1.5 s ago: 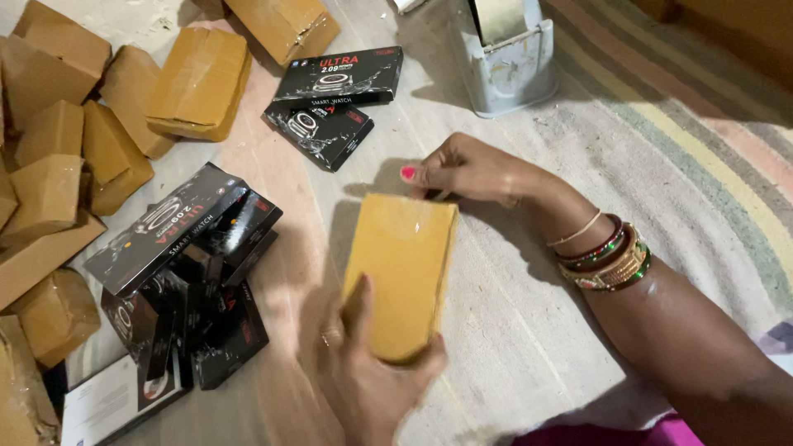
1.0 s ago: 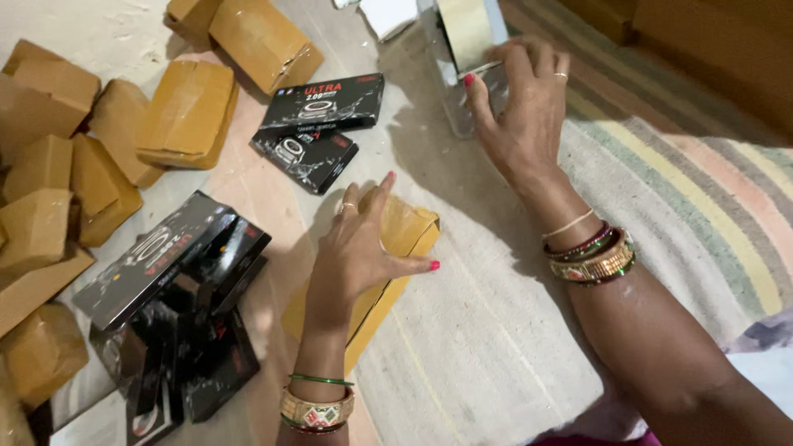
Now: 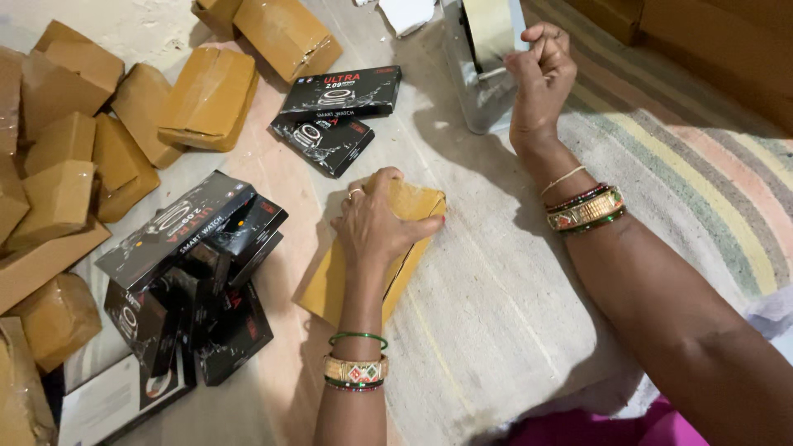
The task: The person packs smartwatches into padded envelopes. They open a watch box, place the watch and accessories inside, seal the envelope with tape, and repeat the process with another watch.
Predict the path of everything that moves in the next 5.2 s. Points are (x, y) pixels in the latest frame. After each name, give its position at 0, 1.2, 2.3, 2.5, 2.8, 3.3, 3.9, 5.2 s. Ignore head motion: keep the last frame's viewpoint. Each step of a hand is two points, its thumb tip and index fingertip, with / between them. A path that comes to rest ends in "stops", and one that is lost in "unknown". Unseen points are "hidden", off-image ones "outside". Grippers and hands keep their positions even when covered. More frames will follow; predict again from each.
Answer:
flat yellow-brown cardboard mailer: (374, 258) (375, 290) (368, 296) (373, 297) (370, 298) (384, 249) (376, 222) (385, 218)
piece of clear tape: hidden (449, 151) (389, 200) (365, 203) (369, 201) hidden hidden hidden
left hand: (437, 226)/(396, 176) (379, 225)/(354, 191) (366, 231)/(333, 200) (372, 234)/(338, 202) (374, 232)/(333, 201) (401, 248)/(319, 184) (338, 254)/(336, 231) (285, 214)/(318, 215)
right hand: (513, 53)/(528, 73) (448, 131)/(451, 133) (399, 188)/(419, 165) (372, 217)/(358, 182) (370, 208)/(352, 196) (398, 171)/(391, 167) (426, 129)/(419, 126) (338, 265)/(314, 229)

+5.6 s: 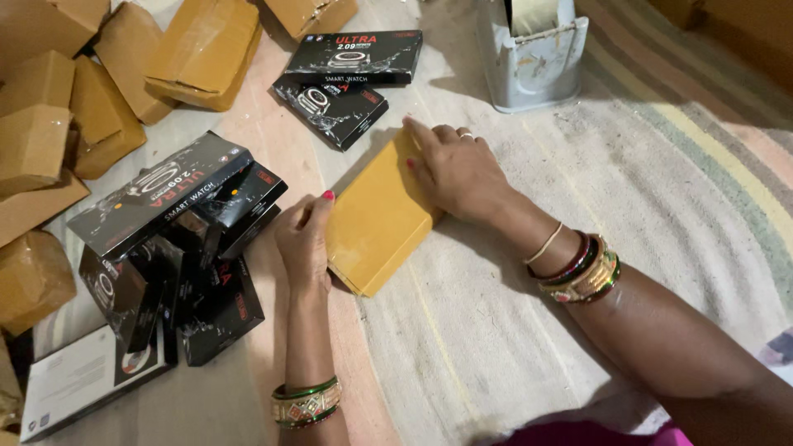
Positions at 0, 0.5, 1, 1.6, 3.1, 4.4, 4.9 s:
flat yellow-brown cardboard mailer: (382, 213) (409, 206) (432, 218) (408, 226) (382, 186) hidden hidden
left hand: (328, 190)/(324, 221) (307, 247)/(314, 196) (354, 202)/(349, 177) (310, 200)/(322, 184) (292, 205)/(307, 186) (313, 205)/(323, 187) (290, 206)/(294, 200)
right hand: (412, 161)/(412, 116) (488, 52)/(480, 94) (358, 265)/(350, 202) (429, 169)/(449, 113) (447, 231)/(415, 119) unknown

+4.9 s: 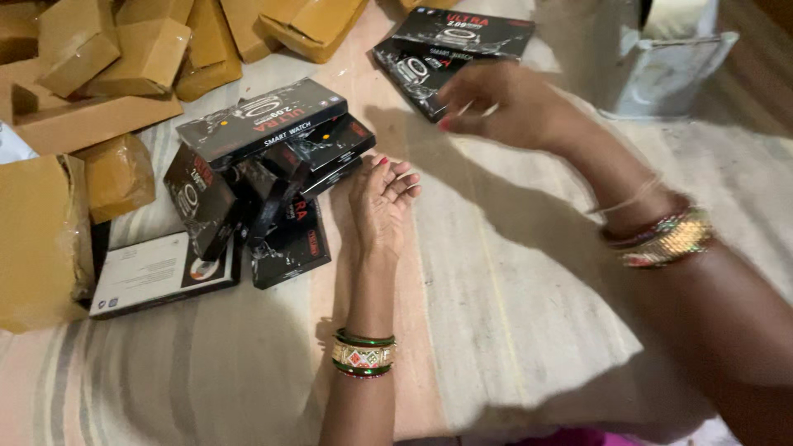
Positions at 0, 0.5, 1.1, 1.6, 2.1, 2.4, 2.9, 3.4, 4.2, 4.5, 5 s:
black smartwatch box with white back: (263, 119) (263, 119) (248, 126) (384, 62) (511, 125) (499, 111) (500, 123) (487, 155) (467, 155) (470, 154) (484, 131)
open-ended yellow-brown cardboard mailer: (143, 58) (143, 58) (143, 58) (143, 58) (143, 58) (143, 58) (143, 58) (143, 58) (143, 58) (146, 59) (291, 44)
left hand: (382, 161)/(384, 157) (350, 161)/(373, 164) (344, 158)/(375, 159) (326, 160)/(358, 151) (376, 155)/(382, 152) (436, 87)/(432, 87) (475, 85)/(433, 55) (418, 102)/(434, 98) (152, 55)/(175, 75) (129, 65)/(152, 65) (312, 53)/(292, 53)
right hand: (450, 124)/(453, 98) (383, 104)/(382, 115) (297, 145)/(237, 106) (405, 77)/(408, 62) (504, 189)/(513, 86) (506, 124)/(493, 98) (508, 99)/(475, 140) (510, 110)/(504, 109) (477, 214)/(460, 122) (481, 212)/(460, 122) (487, 183)/(486, 92)

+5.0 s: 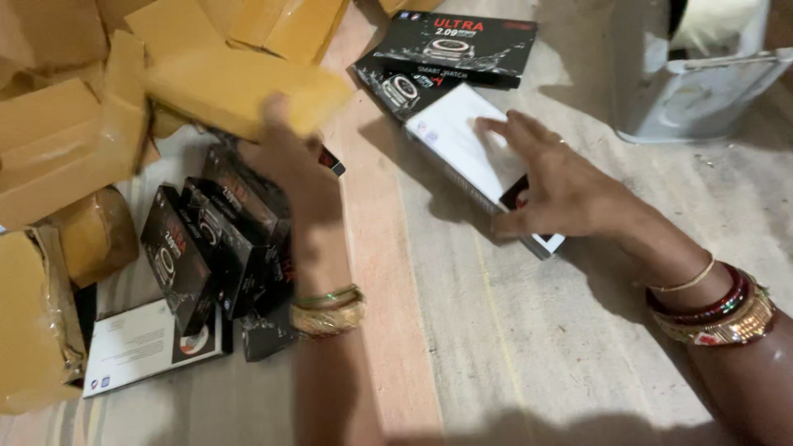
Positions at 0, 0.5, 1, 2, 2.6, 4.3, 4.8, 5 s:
black smartwatch box with white back: (486, 167) (574, 87) (554, 137) (706, 43) (670, 55) (643, 95) (636, 95) (632, 95)
open-ended yellow-brown cardboard mailer: (242, 93) (501, 102) (469, 125) (490, 226) (484, 260) (486, 263) (465, 259) (459, 259)
left hand: (270, 95)/(251, 92) (460, 120)/(436, 91) (421, 145)/(414, 135) (518, 157)/(506, 156) (535, 206)/(521, 184) (542, 213)/(536, 203) (534, 230)/(520, 223) (530, 235)/(516, 196)
right hand: (495, 226)/(484, 115) (558, 154)/(589, 20) (575, 94)/(554, 92) outside outside outside/(780, 4) unknown

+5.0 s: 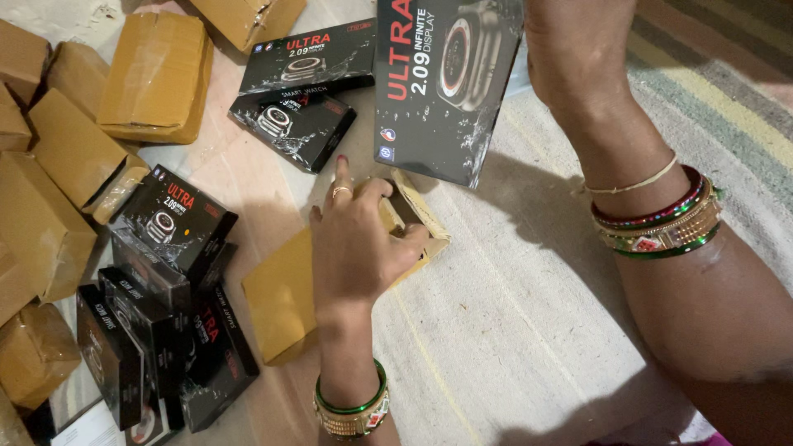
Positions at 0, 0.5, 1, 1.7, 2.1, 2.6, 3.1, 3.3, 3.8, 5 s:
black smartwatch box with white back: (419, 90) (412, 92) (399, 94) (401, 106) (402, 118) (366, 114) (316, 150) (326, 154) (349, 148) (323, 158)
open-ended yellow-brown cardboard mailer: (335, 273) (336, 273) (323, 279) (320, 281) (321, 274) (323, 241) (308, 228) (312, 229) (319, 231) (307, 218)
left hand: (411, 228)/(389, 197) (447, 242)/(388, 200) (420, 200)/(346, 181) (418, 207)/(343, 175) (393, 266)/(323, 156) (388, 221)/(280, 120) (364, 214)/(249, 128) (369, 216)/(256, 126) (378, 220)/(265, 127) (362, 208)/(239, 117)

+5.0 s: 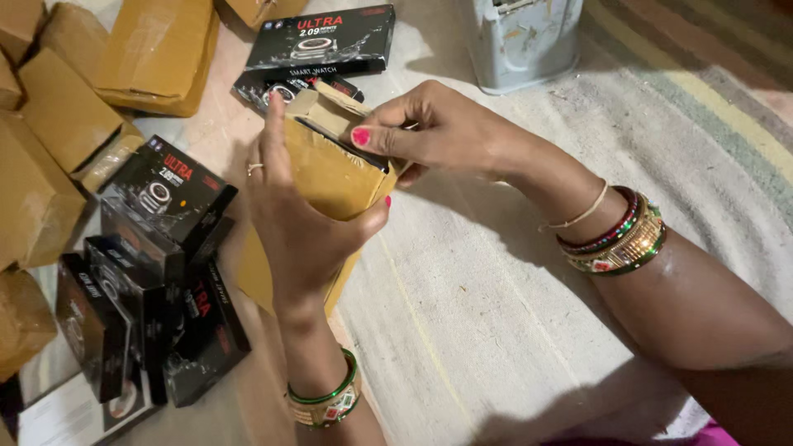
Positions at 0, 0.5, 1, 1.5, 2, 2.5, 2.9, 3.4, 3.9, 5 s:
open-ended yellow-brown cardboard mailer: (325, 201) (393, 186) (383, 188) (373, 195) (370, 202) (364, 210) (355, 209) (355, 214) (355, 212) (364, 216)
piece of clear tape: hidden hidden hidden hidden hidden hidden hidden hidden (532, 5) (335, 103)
left hand: (378, 197)/(273, 93) (462, 133)/(355, 53) (406, 126)/(325, 77) (313, 99)/(274, 76) (283, 104)/(288, 72) (283, 104)/(296, 110) (256, 101)/(276, 111) (261, 107)/(274, 110) (259, 105)/(273, 108) (271, 110)/(295, 101)
right hand: (366, 141)/(355, 156) (425, 45)/outside (414, 43)/(391, 22) (400, 65)/(368, 53) (387, 107)/(368, 67) (372, 153)/(350, 93) outside outside outside/(574, 28) (389, 102)/(389, 87)

